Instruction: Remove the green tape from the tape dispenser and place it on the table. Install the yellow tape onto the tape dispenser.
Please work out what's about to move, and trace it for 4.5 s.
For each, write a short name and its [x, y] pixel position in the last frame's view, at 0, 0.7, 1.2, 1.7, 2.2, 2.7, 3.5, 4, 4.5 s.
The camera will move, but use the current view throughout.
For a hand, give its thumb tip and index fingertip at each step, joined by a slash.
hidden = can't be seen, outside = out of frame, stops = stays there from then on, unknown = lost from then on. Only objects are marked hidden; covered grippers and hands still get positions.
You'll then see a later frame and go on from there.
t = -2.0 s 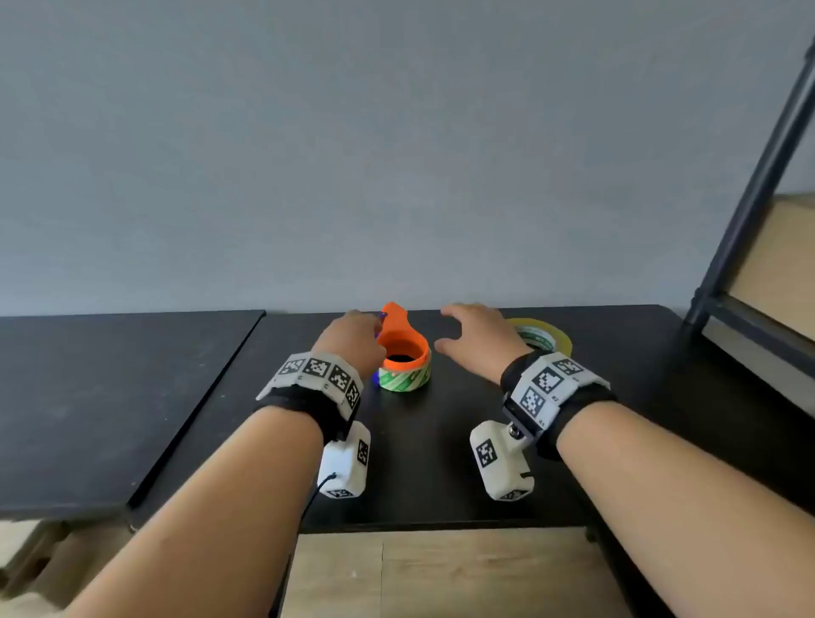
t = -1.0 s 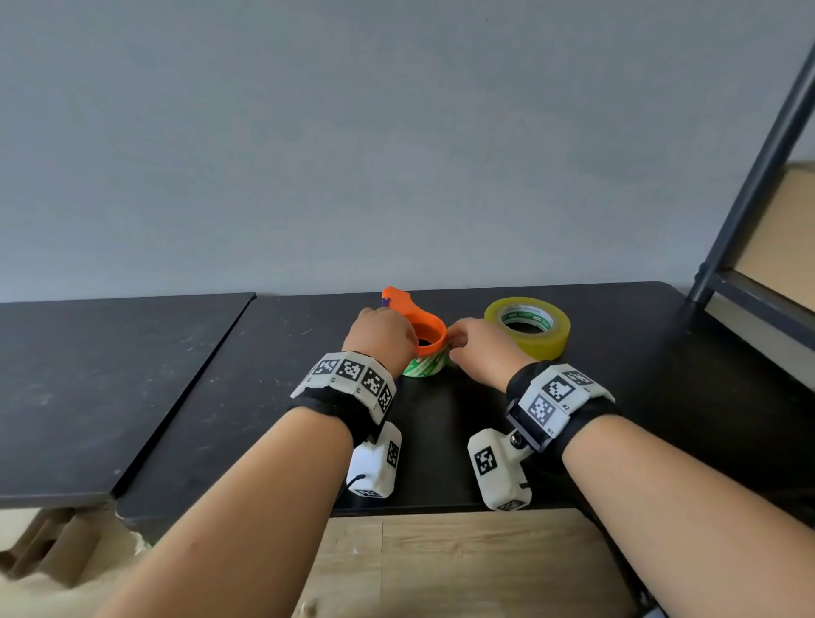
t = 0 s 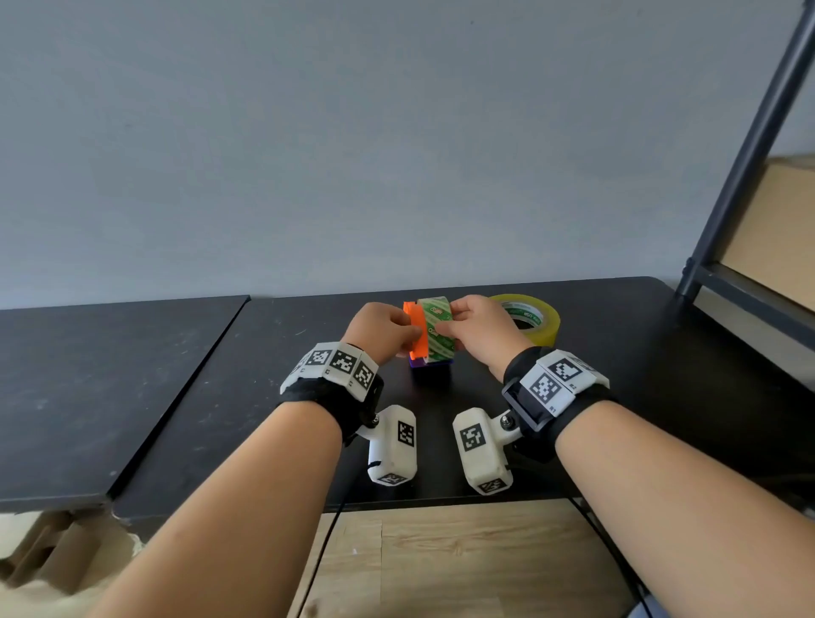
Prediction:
orange and purple tape dispenser: [416, 333] [400, 332] [425, 347] [425, 347] [425, 347] [423, 348] [413, 338] [421, 340] [429, 346]
green patterned tape roll: [437, 329] [440, 313] [476, 285] [613, 322] [613, 341] [637, 342] stops
yellow tape roll: [525, 320] [525, 320] [525, 320] [525, 320] [525, 320] [525, 320] [525, 320] [517, 320] [498, 290]
left hand: [416, 330]/[414, 340] [378, 342]/[372, 343] [401, 310]/[402, 288] [541, 322]/[534, 303] [533, 317]/[529, 299] [399, 324]/[408, 322] [402, 340]/[391, 331] [400, 331]/[394, 322] [408, 301]/[414, 292]
right hand: [433, 325]/[440, 313] [446, 314]/[450, 297] [494, 302]/[480, 284] [636, 327]/[618, 311] [633, 324]/[616, 308] [464, 324]/[466, 304] [471, 322]/[466, 305] [502, 337]/[504, 331] [497, 304]/[485, 307]

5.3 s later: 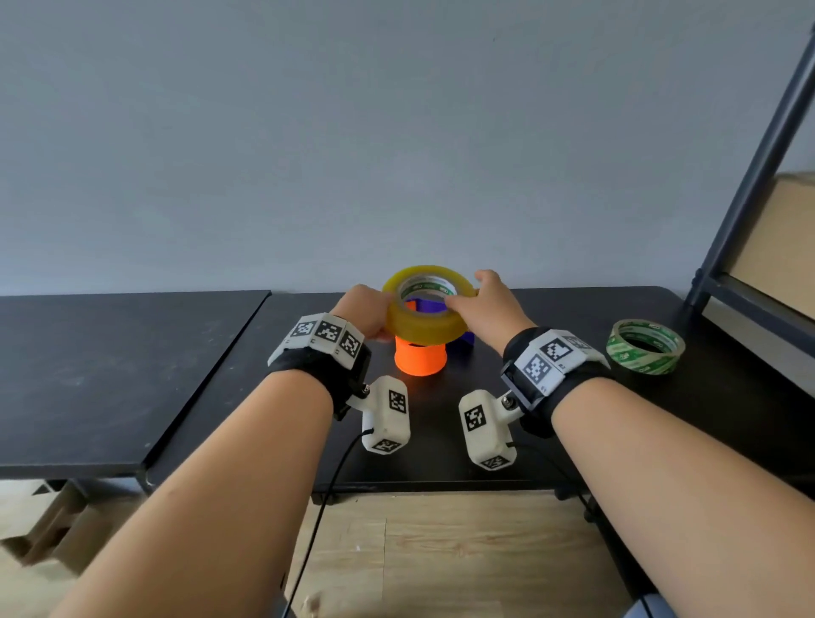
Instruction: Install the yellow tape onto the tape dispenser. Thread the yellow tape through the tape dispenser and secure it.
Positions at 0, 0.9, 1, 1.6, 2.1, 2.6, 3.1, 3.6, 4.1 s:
orange and purple tape dispenser: [424, 342] [422, 321] [421, 322] [419, 321] [422, 294] [442, 276] [446, 264] [445, 256] [443, 255]
yellow tape roll: [429, 303] [421, 345] [421, 347] [411, 349] [419, 322] [443, 309] [448, 293] [450, 287] [453, 287]
left hand: [389, 299]/[394, 305] [385, 333]/[386, 335] [386, 333]/[384, 347] [384, 344]/[382, 343] [388, 298]/[402, 315] [434, 285]/[424, 288] [442, 266]/[437, 270] [443, 267]/[433, 265] [447, 266]/[436, 259]
right hand: [449, 295]/[470, 278] [436, 334]/[446, 344] [438, 334]/[455, 342] [417, 374]/[414, 341] [422, 338]/[422, 319] [445, 287]/[444, 306] [453, 269]/[452, 286] [455, 268]/[449, 278] [458, 274]/[455, 284]

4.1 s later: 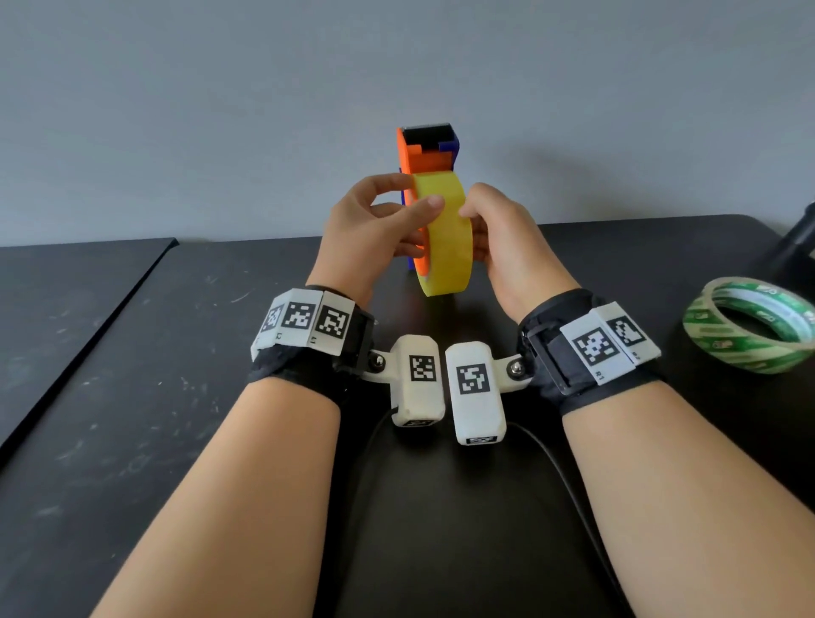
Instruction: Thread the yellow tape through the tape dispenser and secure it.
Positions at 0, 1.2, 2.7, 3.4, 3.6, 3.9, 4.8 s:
left hand: [435, 196]/[415, 183] [441, 234]/[425, 191] [429, 210]/[421, 194] [432, 212]/[423, 192] [437, 215]/[426, 194] [442, 219]/[426, 196] [426, 229]/[430, 235]
right hand: [453, 212]/[447, 226] [456, 206]/[445, 231] [464, 206]/[464, 186] [465, 191]/[456, 193] [468, 187]/[461, 189] [470, 180]/[462, 182] [457, 188]/[450, 187]

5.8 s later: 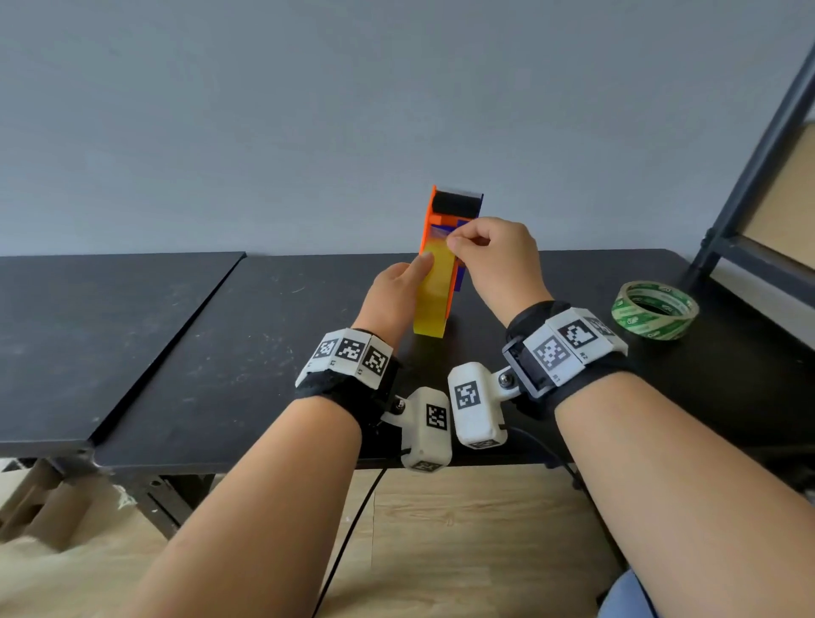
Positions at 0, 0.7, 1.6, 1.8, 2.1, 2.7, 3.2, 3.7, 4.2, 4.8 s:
orange and purple tape dispenser: [446, 236] [435, 237] [449, 246] [451, 245] [456, 244] [460, 248] [464, 250] [473, 251] [471, 251] [466, 252]
yellow tape roll: [434, 288] [438, 288] [439, 287] [442, 286] [446, 268] [448, 269] [454, 271] [465, 274] [461, 272] [454, 268]
left hand: [434, 247]/[440, 276] [467, 287]/[429, 270] [450, 309]/[429, 250] [460, 294]/[432, 255] [449, 294]/[431, 257] [447, 291]/[432, 260] [449, 292]/[431, 266] [481, 288]/[442, 265] [459, 296]/[439, 264] [452, 288]/[432, 266]
right hand: [455, 231]/[447, 236] [447, 233]/[452, 242] [450, 234]/[454, 241] [454, 233]/[456, 239] [470, 230]/[471, 236] [482, 226]/[481, 235] [491, 235]/[491, 237] [500, 241]/[512, 247] [496, 236]/[496, 243] [494, 217]/[499, 222]

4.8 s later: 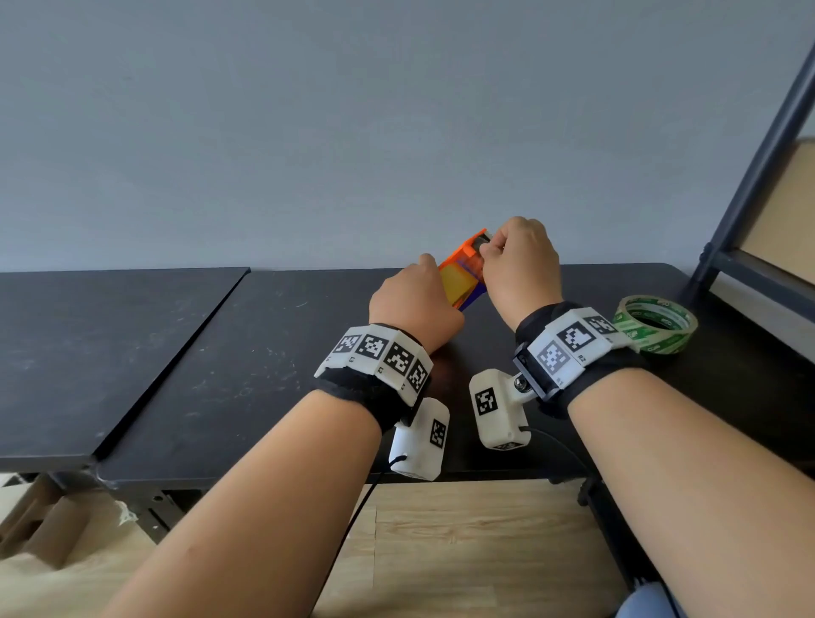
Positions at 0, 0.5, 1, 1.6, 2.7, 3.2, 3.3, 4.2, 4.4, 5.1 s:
orange and purple tape dispenser: [466, 269] [469, 270] [459, 262] [453, 275] [462, 299] [458, 285] [460, 282] [461, 277] stops
yellow tape roll: [455, 284] [449, 285] [445, 281] [433, 301] [434, 309] [437, 307] [442, 307] hidden hidden hidden
left hand: [452, 304]/[433, 282] [450, 302]/[428, 278] [448, 290]/[427, 268] [446, 299]/[432, 270] [460, 318]/[468, 277] [419, 267]/[446, 221] [437, 261]/[452, 229] [436, 239]/[438, 226] [425, 237]/[424, 234] [422, 245]/[422, 251]
right hand: [493, 235]/[497, 239] [521, 225]/[522, 226] [507, 220]/[505, 220] [494, 243]/[494, 233] [494, 309]/[456, 304] [491, 317]/[462, 299] [484, 308]/[461, 288] [486, 293]/[483, 292] [445, 272]/[459, 280] [443, 260]/[455, 275]

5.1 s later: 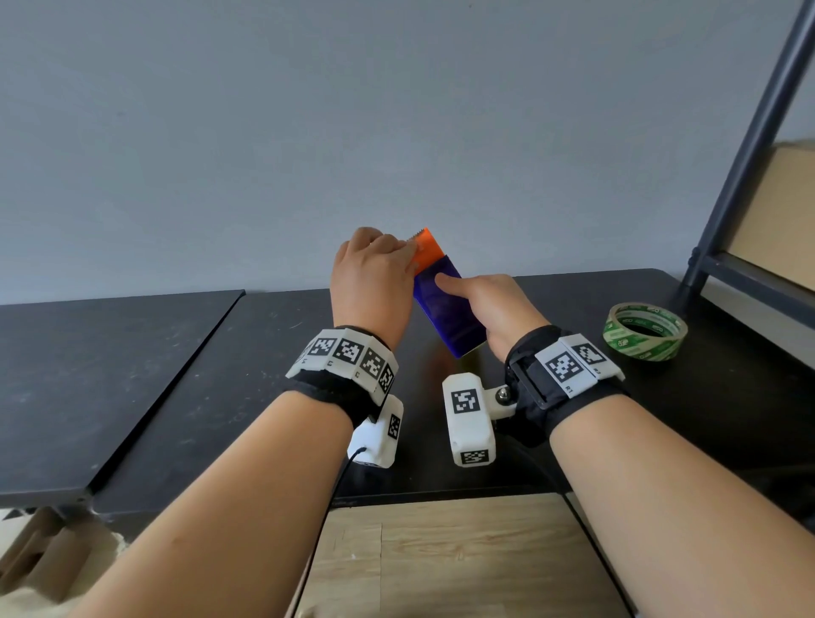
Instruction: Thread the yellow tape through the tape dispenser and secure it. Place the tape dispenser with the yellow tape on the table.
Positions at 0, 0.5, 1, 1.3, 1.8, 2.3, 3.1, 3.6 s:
orange and purple tape dispenser: [443, 293] [445, 292] [431, 299] [424, 302] [410, 312] [410, 312] [422, 309] [423, 309]
green patterned tape roll: [644, 331] [644, 331] [644, 331] [644, 331] [644, 331] [644, 331] [644, 331] [546, 323]
yellow tape roll: hidden hidden [473, 346] [478, 341] hidden hidden [478, 317] [476, 314]
left hand: [408, 265]/[409, 270] [406, 264]/[411, 268] [387, 268]/[397, 266] [388, 294]/[396, 307] [382, 332]/[397, 325] [368, 341]/[388, 341] [458, 308]/[467, 291] [449, 306]/[452, 292]
right hand: [429, 278]/[444, 292] [427, 271]/[447, 287] [441, 302]/[437, 307] [435, 304]/[438, 299] [422, 318]/[436, 318] [421, 325]/[431, 318] [592, 320]/[593, 306] [559, 322]/[541, 318]

